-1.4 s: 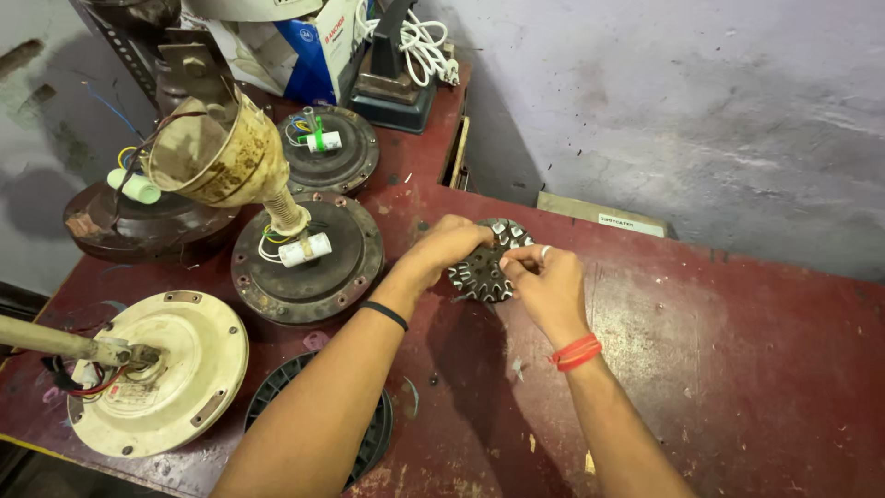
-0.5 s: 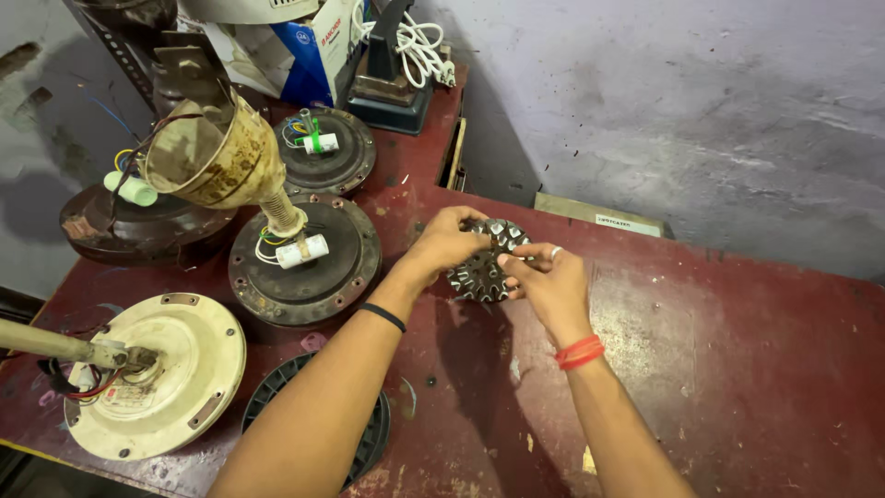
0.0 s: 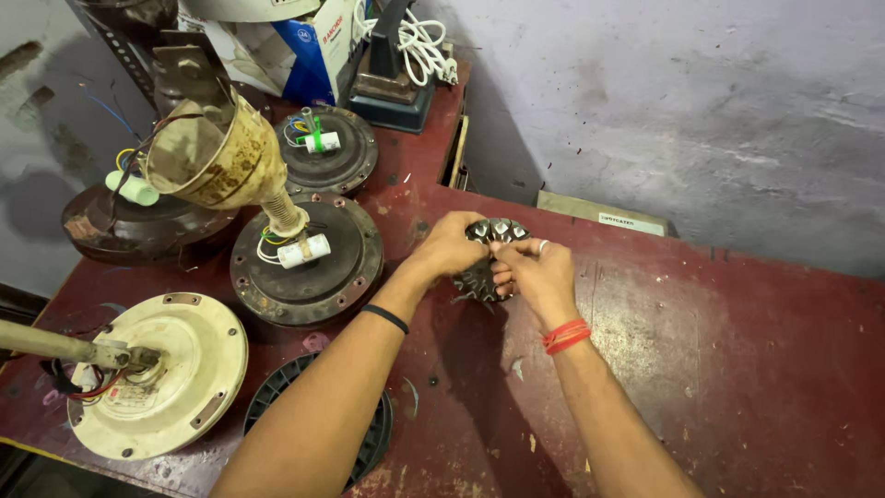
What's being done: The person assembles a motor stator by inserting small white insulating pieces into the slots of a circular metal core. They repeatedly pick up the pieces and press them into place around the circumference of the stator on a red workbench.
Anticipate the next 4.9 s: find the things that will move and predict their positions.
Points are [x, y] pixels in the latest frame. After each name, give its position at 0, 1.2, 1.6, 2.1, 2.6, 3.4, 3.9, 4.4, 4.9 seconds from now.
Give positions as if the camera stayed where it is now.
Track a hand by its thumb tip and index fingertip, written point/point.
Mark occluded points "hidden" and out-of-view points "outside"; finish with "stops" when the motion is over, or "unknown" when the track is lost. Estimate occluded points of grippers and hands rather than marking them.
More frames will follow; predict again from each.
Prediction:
black spool of copper wire: [319, 419] [319, 419] [319, 419] [317, 409] [408, 439] [357, 387] [283, 451] [293, 440] [305, 448]
left hand: [485, 246]/[491, 232] [500, 247]/[491, 208] [431, 372]/[434, 301] outside/[349, 387] [374, 430]/[379, 354] [333, 349]/[327, 300] [292, 471]/[273, 365] outside/[320, 385] [439, 329]/[433, 245]
right hand: [496, 243]/[498, 253] [456, 458]/[462, 465] [468, 459]/[491, 476] [417, 471]/[419, 408] [488, 404]/[438, 368] [580, 355]/[582, 373] [601, 368]/[605, 384] [567, 357]/[567, 346] [496, 255]/[507, 263]

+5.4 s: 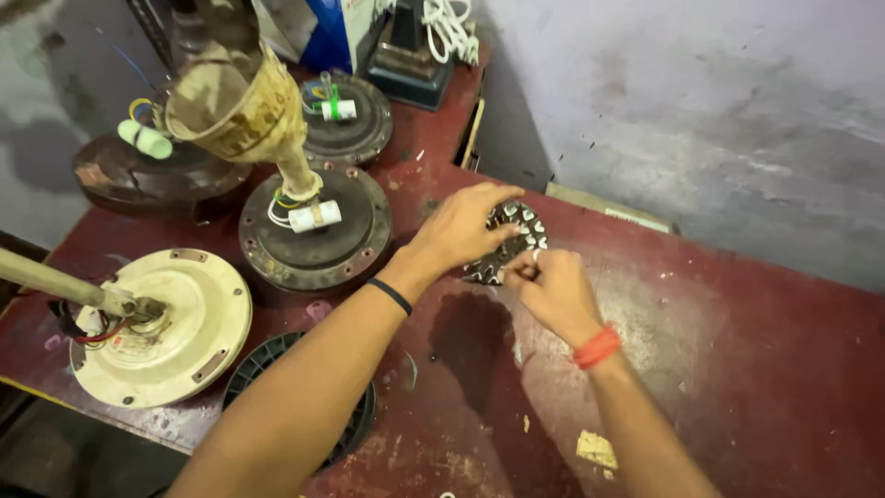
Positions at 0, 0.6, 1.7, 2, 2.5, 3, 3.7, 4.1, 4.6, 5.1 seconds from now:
left hand: [514, 230]/[518, 190] [498, 214]/[515, 190] [500, 211]/[517, 195] [500, 211]/[519, 197] [498, 211]/[512, 196] [496, 213]/[508, 205] [500, 211]/[506, 222] [511, 228]/[510, 213] [510, 234]/[510, 217] [509, 233]/[505, 221]
right hand: [510, 274]/[509, 274] [528, 199]/[529, 200] [532, 198]/[543, 194] [511, 228]/[517, 225] [507, 234]/[514, 231] [507, 241]/[512, 242] [533, 224]/[534, 227] [542, 223]/[542, 233] [527, 240]/[527, 247] [526, 255]/[526, 260]

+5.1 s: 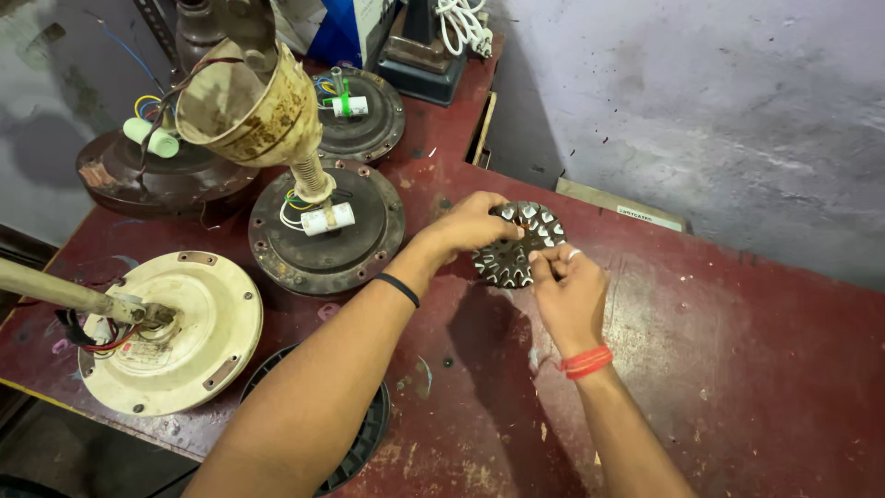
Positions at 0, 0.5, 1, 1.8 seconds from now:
left hand: [519, 233]/[514, 220] [521, 234]/[517, 222] [524, 228]/[525, 203] [524, 228]/[520, 204]
right hand: [536, 256]/[536, 261] [546, 298]/[546, 307] [539, 316]/[539, 325] [517, 318]/[527, 310]

